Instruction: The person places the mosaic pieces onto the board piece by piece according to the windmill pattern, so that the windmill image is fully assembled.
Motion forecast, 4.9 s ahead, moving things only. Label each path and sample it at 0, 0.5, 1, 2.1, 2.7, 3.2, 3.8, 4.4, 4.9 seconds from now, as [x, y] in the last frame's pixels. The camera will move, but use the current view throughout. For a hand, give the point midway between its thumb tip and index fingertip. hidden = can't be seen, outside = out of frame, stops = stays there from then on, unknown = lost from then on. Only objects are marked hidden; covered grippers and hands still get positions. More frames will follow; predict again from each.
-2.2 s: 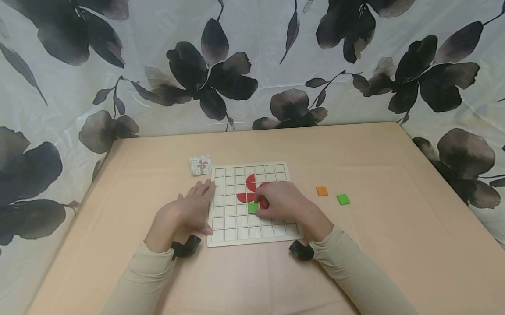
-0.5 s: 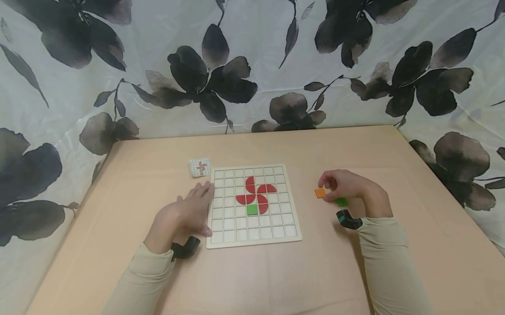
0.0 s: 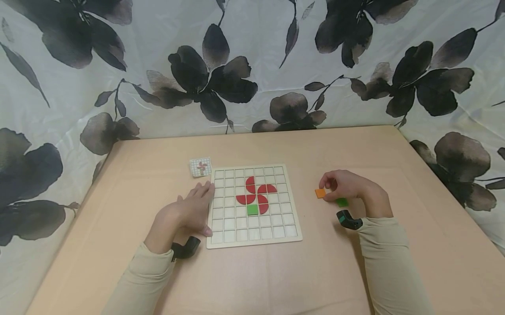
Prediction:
orange square tile: [320, 193] [321, 193] [319, 191] [318, 193] [315, 192] [298, 195] [282, 208] [266, 217] [257, 223]
right hand: [324, 196] [323, 195] [321, 194] [320, 195] [318, 195] [301, 197] [283, 211] [269, 221] [260, 226]

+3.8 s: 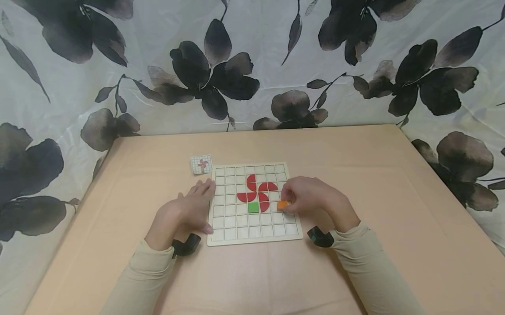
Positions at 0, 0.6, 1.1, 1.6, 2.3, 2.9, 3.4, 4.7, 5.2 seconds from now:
orange square tile: [282, 206] [267, 215] [257, 220] stops
right hand: [284, 208] [269, 218] [261, 223] [255, 222] [254, 223] [253, 222] [255, 222] [346, 202] [345, 204]

